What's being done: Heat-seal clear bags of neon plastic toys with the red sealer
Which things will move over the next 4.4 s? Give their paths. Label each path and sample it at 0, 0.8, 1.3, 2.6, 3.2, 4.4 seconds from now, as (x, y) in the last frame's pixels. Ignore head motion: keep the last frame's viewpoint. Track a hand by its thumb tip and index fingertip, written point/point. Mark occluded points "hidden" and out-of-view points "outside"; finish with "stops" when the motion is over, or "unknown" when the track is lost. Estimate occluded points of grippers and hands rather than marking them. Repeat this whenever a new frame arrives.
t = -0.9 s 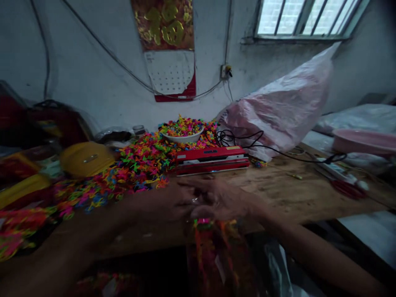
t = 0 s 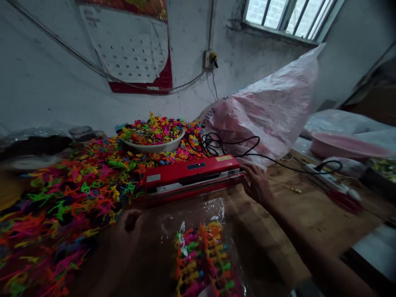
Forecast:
clear bag of neon toys: (203, 256) (212, 289) hidden (220, 287) (219, 288) (222, 286)
left hand: (149, 213)/(146, 213) (178, 212)/(179, 221) unknown
right hand: (242, 175)/(239, 166) (226, 188)/(225, 180) unknown

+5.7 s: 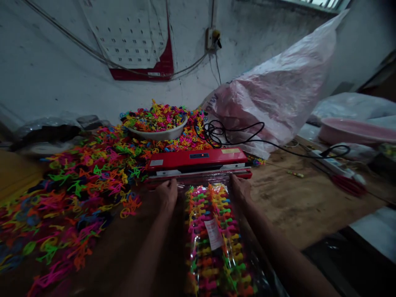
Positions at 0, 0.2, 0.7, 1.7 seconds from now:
clear bag of neon toys: (215, 234) (214, 232) (208, 228) (212, 225)
left hand: (177, 180)/(178, 186) (176, 181)/(177, 185) (171, 179)/(170, 185) (172, 181)/(171, 185)

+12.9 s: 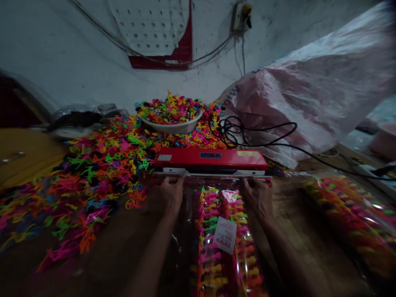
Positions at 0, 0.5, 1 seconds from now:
left hand: (183, 176)/(179, 181) (175, 180)/(174, 181) (182, 169)/(176, 172)
right hand: (246, 180)/(245, 187) (207, 169)/(214, 171) (204, 176)/(208, 176)

